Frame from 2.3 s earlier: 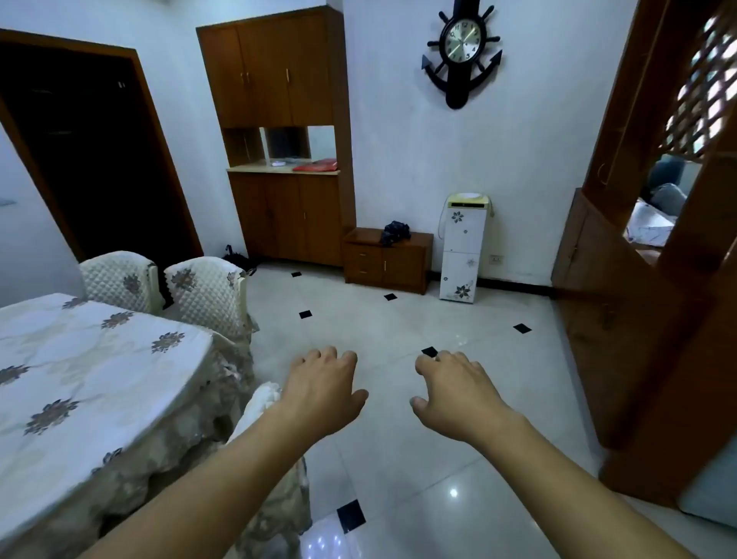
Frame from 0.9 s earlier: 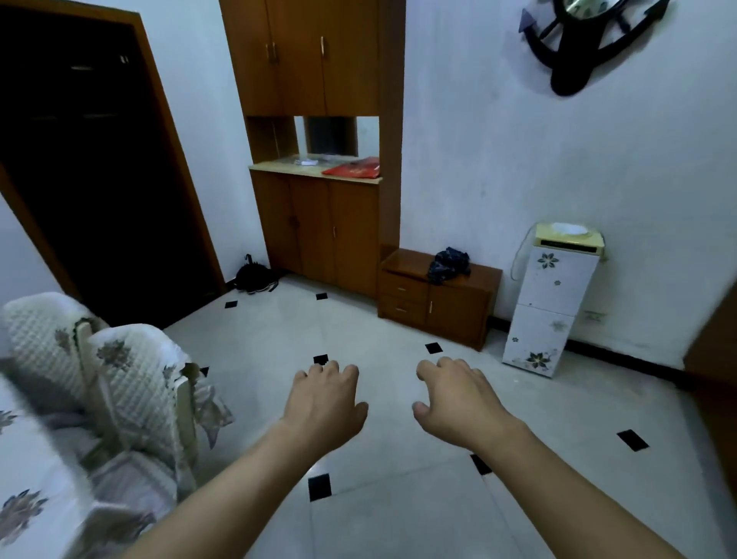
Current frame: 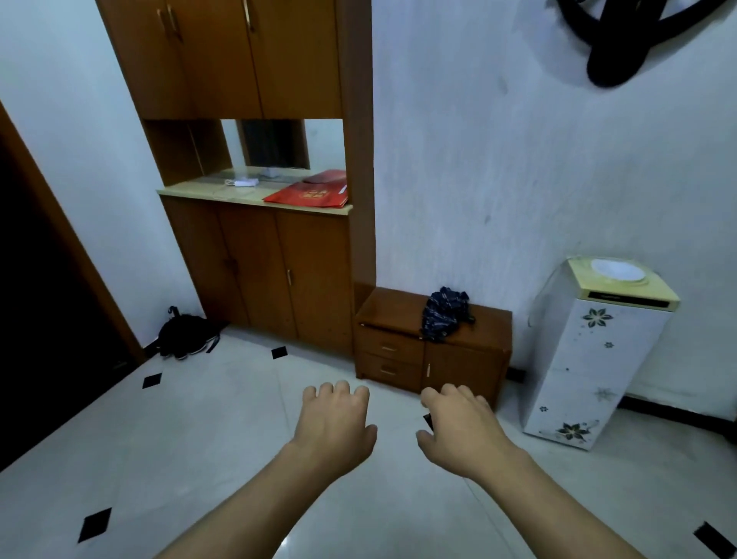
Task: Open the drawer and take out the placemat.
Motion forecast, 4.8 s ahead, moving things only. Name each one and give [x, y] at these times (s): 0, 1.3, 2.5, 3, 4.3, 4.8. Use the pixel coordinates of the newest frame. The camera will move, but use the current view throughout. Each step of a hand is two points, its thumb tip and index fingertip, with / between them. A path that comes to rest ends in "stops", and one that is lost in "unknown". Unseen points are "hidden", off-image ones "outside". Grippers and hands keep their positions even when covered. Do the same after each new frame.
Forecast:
wooden drawer: [388, 347] [388, 347] [388, 333] [383, 343] [389, 323] [389, 323]
left hand: [374, 421]/[357, 404] [360, 258]/[358, 255] [374, 336]/[377, 330] [360, 355]/[363, 352] [367, 352]/[365, 349] [367, 346]/[365, 348]
right hand: [418, 429]/[426, 410] [379, 262]/[386, 261] [387, 338]/[391, 333] [376, 359]/[380, 357] [398, 356]/[407, 354] [399, 357]/[403, 354]

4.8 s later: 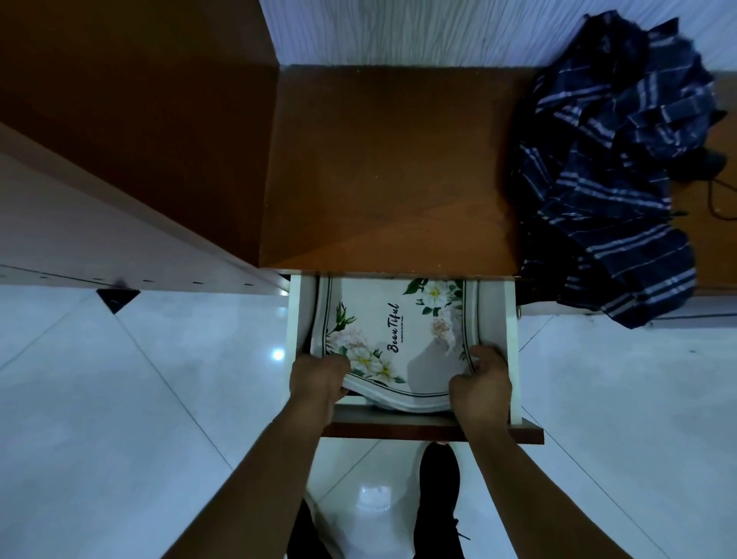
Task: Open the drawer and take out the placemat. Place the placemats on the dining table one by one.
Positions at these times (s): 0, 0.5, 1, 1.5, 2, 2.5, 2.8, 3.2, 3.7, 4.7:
white floral placemat with script lettering: [396, 334] [383, 397] [382, 398] [383, 464] hidden hidden hidden hidden hidden hidden
left hand: [347, 367]/[337, 357] [302, 474]/[312, 422] [310, 406]/[292, 346] [268, 510]/[277, 457] unknown
right hand: [464, 381]/[467, 353] [433, 382]/[438, 390] [430, 398]/[445, 359] [477, 485]/[483, 472] unknown

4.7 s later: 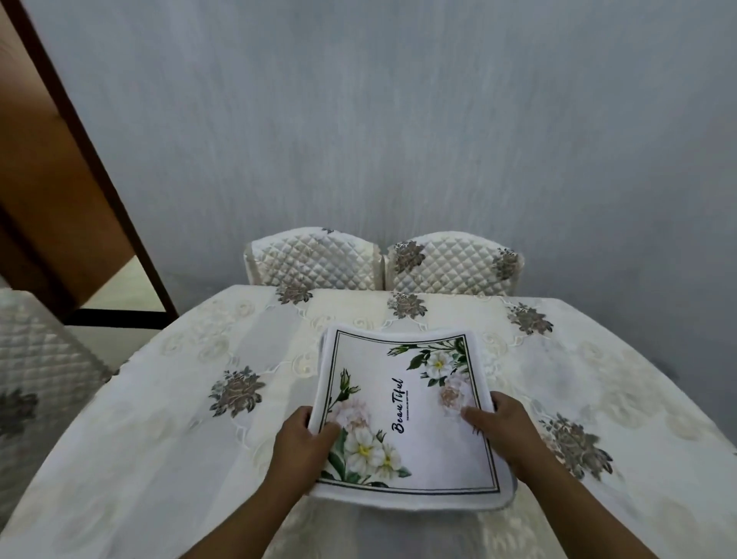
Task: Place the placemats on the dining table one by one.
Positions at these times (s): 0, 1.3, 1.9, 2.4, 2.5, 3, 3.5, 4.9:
white floral placemat with script lettering: [403, 411] [365, 443] outside outside outside outside outside outside
green and yellow floral placemat: hidden [454, 399] [454, 399] [454, 399] [454, 399] [454, 399] [454, 399] [404, 413]
left hand: [335, 426]/[331, 422] [287, 454]/[284, 456] outside [184, 544]/[184, 492] [181, 536]/[184, 483] outside outside [352, 426]/[336, 425]
right hand: [465, 412]/[470, 414] [432, 434]/[437, 445] outside [206, 539]/[236, 486] [217, 532]/[245, 482] outside outside [475, 436]/[486, 448]

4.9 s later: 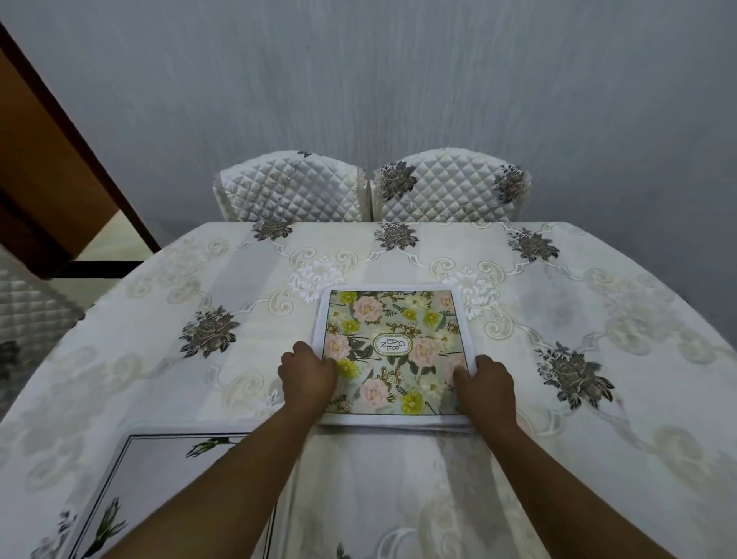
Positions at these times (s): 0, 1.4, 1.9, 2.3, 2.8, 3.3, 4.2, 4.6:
green and yellow floral placemat: [393, 348] [538, 546] [535, 552] [554, 558] outside [556, 533] stops
blue floral placemat with text border: hidden [407, 355] [407, 355] [407, 355] [407, 355] [407, 355] [430, 366] [693, 450]
left hand: [327, 361]/[310, 360] outside/[470, 552] [500, 472]/[462, 434] [504, 504]/[466, 454] outside/[445, 541] [364, 431]/[337, 408] [355, 372]/[357, 378] [539, 417]/[534, 445]
right hand: [461, 368]/[473, 380] outside [606, 506]/[608, 450] [640, 537]/[635, 479] outside [528, 469]/[529, 446] [514, 351]/[518, 368] outside

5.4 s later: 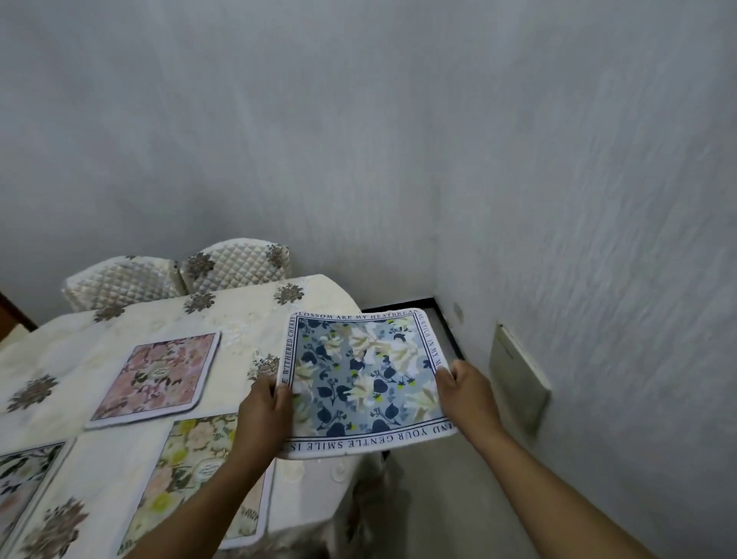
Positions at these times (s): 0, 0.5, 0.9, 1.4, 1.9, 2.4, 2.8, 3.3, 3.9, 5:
blue floral placemat with text border: [360, 378] [352, 286] [342, 241] [296, 221] [247, 220] [258, 240] [258, 274] [269, 290] stops
left hand: [282, 384]/[281, 399] [295, 300]/[295, 310] [299, 259]/[302, 266] [268, 243]/[274, 247] [236, 242]/[244, 242] [290, 253]/[295, 247] [294, 277]/[295, 271] [306, 283]/[308, 281] [287, 313]/[293, 323] [298, 288]/[307, 301]
right hand: [443, 370]/[454, 388] [410, 276]/[420, 285] [379, 231]/[388, 237] [317, 211]/[327, 209] [256, 214]/[266, 210] [226, 248]/[230, 240] [223, 288]/[223, 279] [236, 302]/[234, 295] [269, 314]/[260, 329] [255, 291]/[249, 305]

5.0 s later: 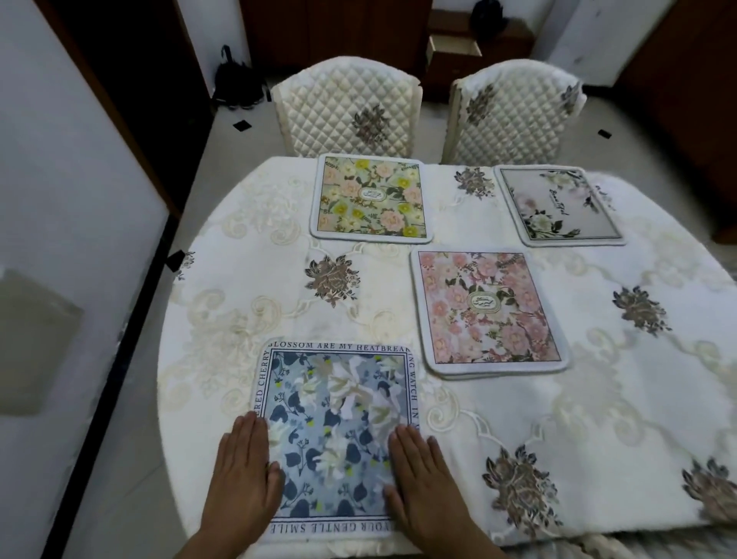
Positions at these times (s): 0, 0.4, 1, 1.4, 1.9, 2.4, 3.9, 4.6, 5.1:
blue floral placemat with text border: [335, 432] [428, 409] stops
pink floral placemat: [485, 305] [485, 305] [485, 307] [537, 332] [724, 407] [724, 419] [677, 433] stops
left hand: [273, 466]/[259, 426] [416, 355]/[396, 334] [449, 314]/[439, 316] [490, 327]/[493, 347] [690, 394]/[684, 404] [686, 420]/[692, 442] [614, 393]/[585, 361] [621, 440]/[588, 410] [452, 330]/[416, 327]
right hand: [385, 487]/[392, 441] [529, 375]/[531, 355] [557, 318]/[569, 328] [630, 344]/[645, 358] outside outside [700, 406]/[701, 370] [727, 471]/[709, 426] [733, 443]/[713, 441]

